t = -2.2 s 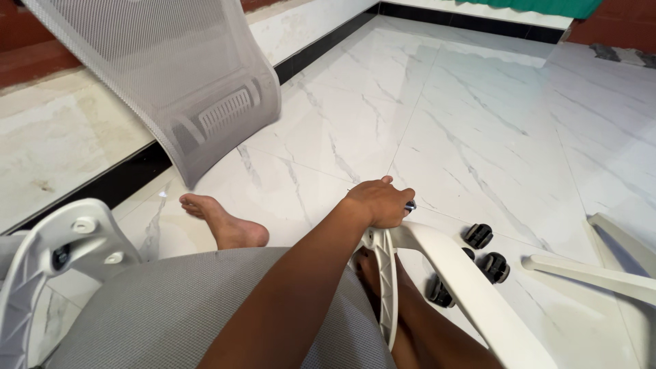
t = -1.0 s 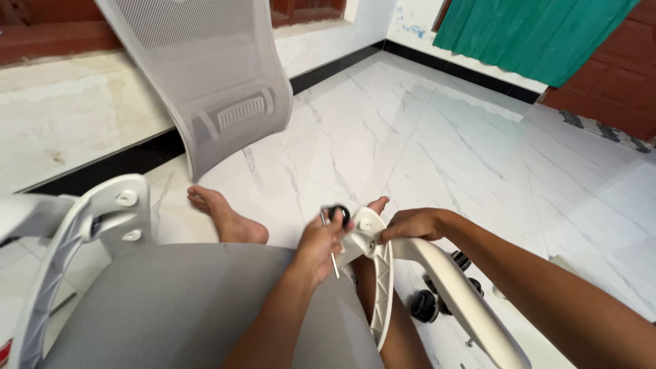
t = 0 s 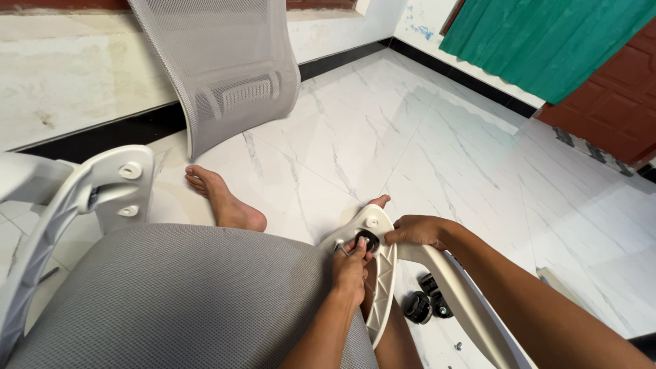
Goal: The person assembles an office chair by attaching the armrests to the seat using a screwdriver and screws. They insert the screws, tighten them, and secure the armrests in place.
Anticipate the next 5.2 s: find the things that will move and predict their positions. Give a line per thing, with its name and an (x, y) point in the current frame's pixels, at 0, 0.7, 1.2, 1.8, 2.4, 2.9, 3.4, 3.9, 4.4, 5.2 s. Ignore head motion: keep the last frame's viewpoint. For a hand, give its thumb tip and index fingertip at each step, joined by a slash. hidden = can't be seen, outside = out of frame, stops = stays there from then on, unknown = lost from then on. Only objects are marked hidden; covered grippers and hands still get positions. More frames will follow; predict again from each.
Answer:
silver hex key: hidden hidden (365, 288) (361, 286) (336, 234) (337, 236) (351, 238) stops
white plastic armrest: (461, 297) (462, 297) (463, 297) (459, 299) (457, 297) (455, 302) (454, 305) (451, 303) stops
left hand: (363, 240)/(365, 241) (368, 238)/(370, 247) (368, 238)/(370, 246) (363, 235)/(364, 248) (328, 224)/(336, 221) (332, 233)/(327, 231) (340, 237)/(345, 235) (331, 238)/(336, 244) (338, 238)/(340, 246) (339, 240)/(335, 249)

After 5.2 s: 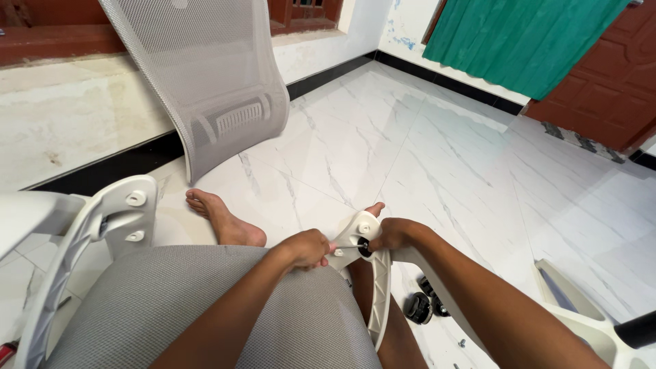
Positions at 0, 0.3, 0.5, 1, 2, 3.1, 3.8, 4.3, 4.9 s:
left hand: (334, 246)/(332, 256) (319, 244)/(326, 248) (319, 249)/(329, 246) (324, 252)/(325, 251) (322, 241)/(319, 242) (329, 243)/(334, 254) (325, 246)/(332, 258) (324, 246)/(326, 249) (328, 253)/(335, 250)
right hand: (370, 251)/(380, 246) (370, 250)/(382, 246) (370, 252)/(380, 247) (367, 245)/(378, 245) (358, 241)/(378, 243) stops

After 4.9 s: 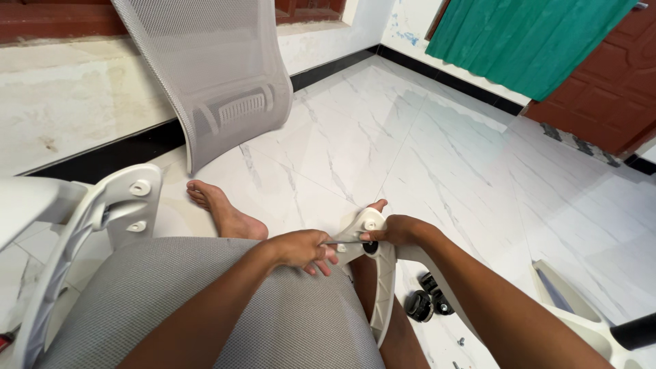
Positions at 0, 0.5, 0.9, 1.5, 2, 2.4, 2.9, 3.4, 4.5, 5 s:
left hand: (331, 249)/(337, 246) (331, 243)/(326, 250) (317, 236)/(320, 251) (327, 227)/(331, 233) (330, 235)/(334, 239) (320, 248)/(326, 253) (323, 228)/(326, 242) (326, 229)/(332, 233) (313, 239)/(324, 236) (319, 235)/(321, 249)

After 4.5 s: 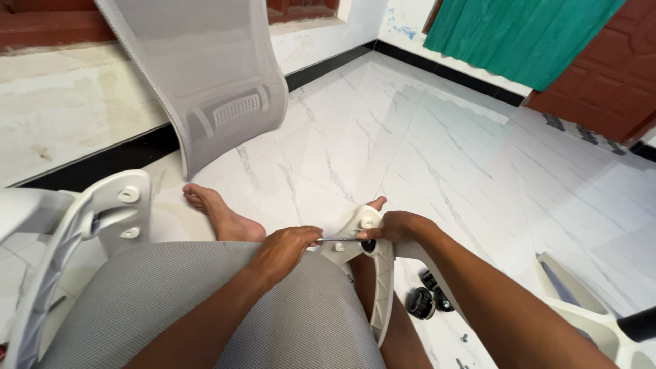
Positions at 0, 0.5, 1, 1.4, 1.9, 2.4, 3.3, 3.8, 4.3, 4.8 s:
silver hex key: (339, 240) (340, 241) (343, 235) (344, 239) (337, 240) (340, 238) (340, 239) (343, 238) (339, 241) (318, 203)
left hand: (311, 240)/(322, 236) (318, 235)/(320, 250) (320, 239)/(333, 236) (325, 237)/(329, 243) (310, 247)/(321, 240) (319, 229)/(318, 208) (327, 240)/(335, 239) (315, 243)/(326, 235) (331, 249)/(325, 247) (301, 221)/(303, 224)

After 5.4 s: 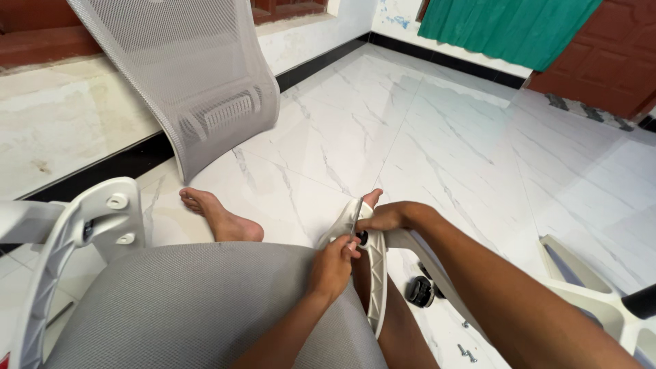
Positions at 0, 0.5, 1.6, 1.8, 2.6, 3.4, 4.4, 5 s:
silver hex key: (356, 219) (372, 227) (374, 242) (371, 243) (374, 231) stops
left hand: (350, 244)/(358, 241) (376, 250)/(374, 255) (360, 279)/(355, 270) (354, 280)/(355, 278) (350, 238)/(354, 237) (352, 232)/(357, 242) (350, 237)/(347, 239) (352, 238)/(348, 238)
right hand: (352, 229)/(369, 236) (349, 214)/(367, 230) stops

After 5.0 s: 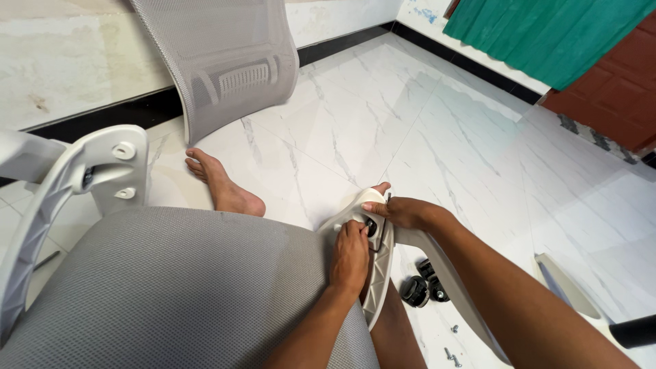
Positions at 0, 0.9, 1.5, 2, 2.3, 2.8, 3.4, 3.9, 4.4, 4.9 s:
silver hex key: (383, 224) (384, 226) (385, 226) (386, 227) (389, 215) (374, 220) (316, 212) (325, 211) (342, 229) (348, 232)
left hand: (366, 230)/(361, 229) (365, 233)/(364, 232) (362, 229)/(366, 230) (349, 230)/(347, 233) (388, 237)/(380, 233) (372, 238)/(366, 231) (318, 230)/(319, 229) (320, 231)/(322, 231) (327, 227)/(326, 233) (332, 230)/(332, 237)
right hand: (364, 206)/(381, 225) (363, 208)/(384, 227) (365, 206)/(380, 225) (366, 207)/(382, 227) (366, 207)/(378, 225) (365, 197)/(383, 210) (379, 234)/(386, 228) stops

